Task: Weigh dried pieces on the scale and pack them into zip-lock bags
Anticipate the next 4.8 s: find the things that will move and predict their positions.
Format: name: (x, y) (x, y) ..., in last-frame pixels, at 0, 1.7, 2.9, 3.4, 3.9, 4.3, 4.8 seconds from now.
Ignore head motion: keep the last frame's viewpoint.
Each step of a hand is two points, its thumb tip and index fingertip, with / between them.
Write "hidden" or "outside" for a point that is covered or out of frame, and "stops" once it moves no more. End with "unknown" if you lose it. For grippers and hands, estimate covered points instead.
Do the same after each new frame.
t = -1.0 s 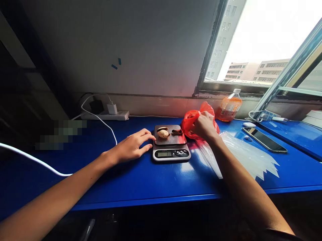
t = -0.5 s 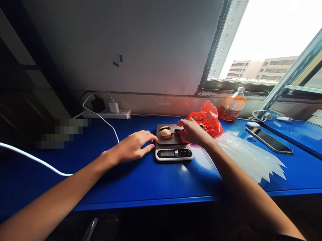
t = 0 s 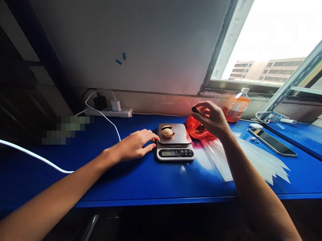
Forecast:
red plastic bag: (200, 128) (204, 125) (206, 123) (205, 123) (206, 122) (208, 124) (210, 120)
left hand: (155, 146)/(160, 142) (153, 147)/(157, 145) (149, 148)/(153, 145) (146, 147)/(152, 142) (144, 146)/(149, 140) (145, 143)/(148, 138) (146, 142)/(149, 136)
right hand: (194, 115)/(195, 109) (210, 131)/(210, 129) (214, 125)/(219, 128) (213, 120)/(212, 122) (213, 121)/(215, 122) (214, 124)/(215, 125) (222, 119)/(217, 121)

